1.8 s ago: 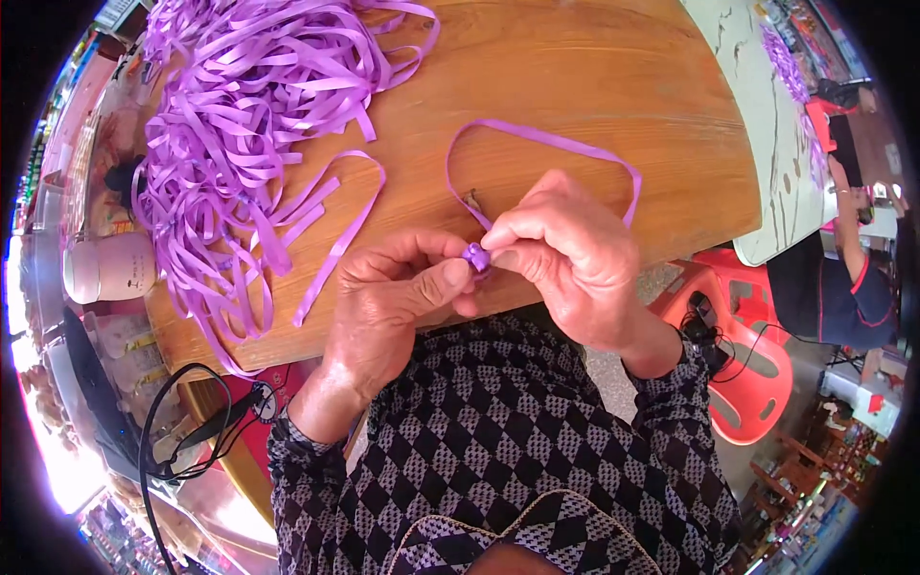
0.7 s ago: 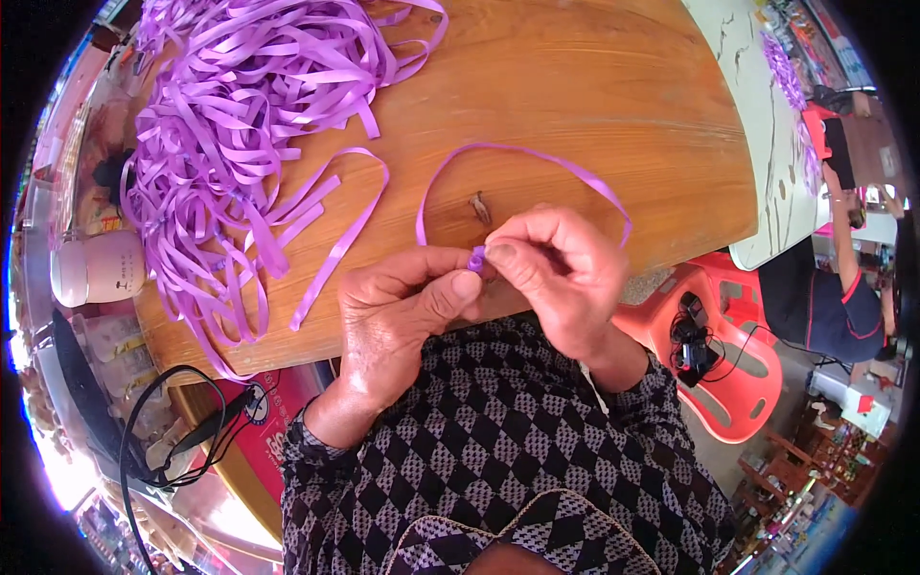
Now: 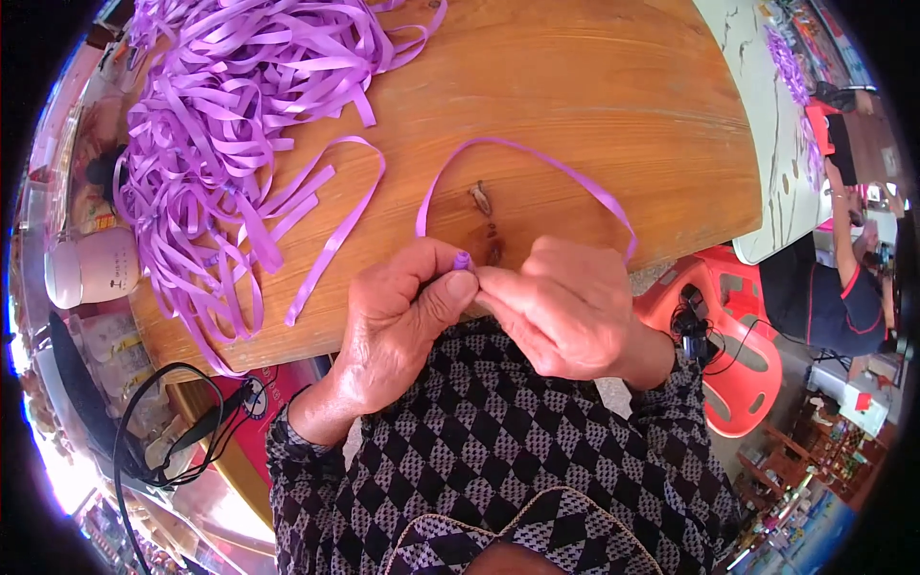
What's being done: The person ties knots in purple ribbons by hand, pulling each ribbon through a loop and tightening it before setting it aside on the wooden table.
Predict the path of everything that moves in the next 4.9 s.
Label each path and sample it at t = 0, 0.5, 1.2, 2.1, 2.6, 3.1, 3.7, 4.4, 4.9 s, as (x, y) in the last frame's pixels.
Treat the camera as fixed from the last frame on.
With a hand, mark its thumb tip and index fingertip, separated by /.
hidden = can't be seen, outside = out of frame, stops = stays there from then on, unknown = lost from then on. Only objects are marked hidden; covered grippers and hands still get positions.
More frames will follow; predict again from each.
purple ribbon: (520, 147) (515, 151) (495, 166) (498, 167) (492, 164) (490, 170) (493, 171) (522, 171) (469, 159)
left hand: (468, 274)/(470, 278) (463, 288)/(466, 270) (469, 302)/(469, 276) (475, 297)/(472, 278) (475, 292)/(467, 273) (470, 291)/(465, 276) (461, 282)/(459, 276) (469, 275)/(481, 269) (357, 227)/(340, 159)
right hand: (492, 286)/(492, 269) (515, 280)/(516, 265) (499, 290)/(501, 278) (499, 294)/(498, 279) (489, 288)/(492, 280) (488, 283)/(489, 276) (475, 288)/(484, 278) (493, 269)/(492, 246) (590, 124)/(582, 106)

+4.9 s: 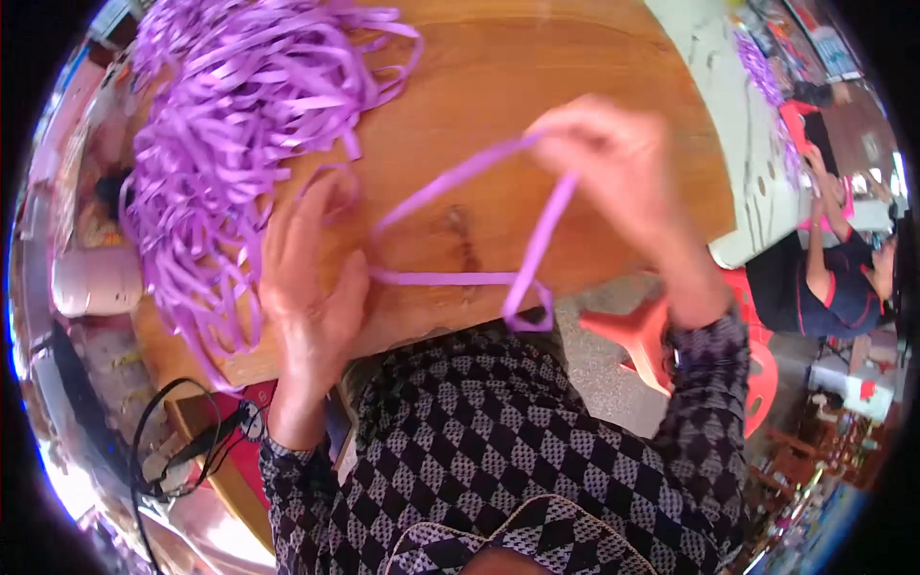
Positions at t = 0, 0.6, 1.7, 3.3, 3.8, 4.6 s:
purple ribbon: (446, 183) (551, 86) (588, 106) stops
purple ribbon: (349, 198) (329, 180) (398, 202) (429, 249) (420, 281) (433, 276)
left hand: (350, 245)/(335, 184) (369, 241)/(360, 218) (398, 255)/(419, 203) (412, 233)/(427, 251) (319, 202)/(353, 181) (452, 276)/(446, 258)
right hand: (554, 146)/(546, 131) (553, 68)/(542, 34) (509, 276)/(499, 269) (454, 283)/(449, 267) (488, 292)/(494, 279) (477, 287)/(487, 284)

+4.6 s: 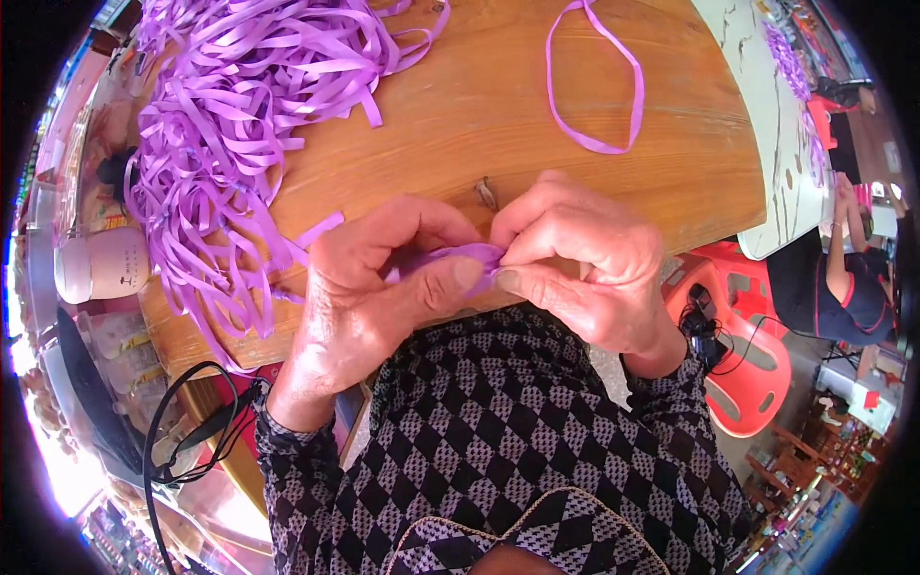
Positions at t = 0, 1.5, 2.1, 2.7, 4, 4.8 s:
purple ribbon: (460, 259) (481, 277) (490, 269) stops
left hand: (482, 260)/(474, 239) (441, 284)/(445, 265) (485, 275)/(478, 268) (474, 251)/(478, 260) (477, 271)/(478, 270) (482, 268)/(485, 268)
right hand: (507, 271)/(520, 268) (546, 293)/(552, 286) (528, 266)/(533, 255) (509, 258)/(505, 249) (506, 285)/(502, 246) (499, 291)/(493, 219)

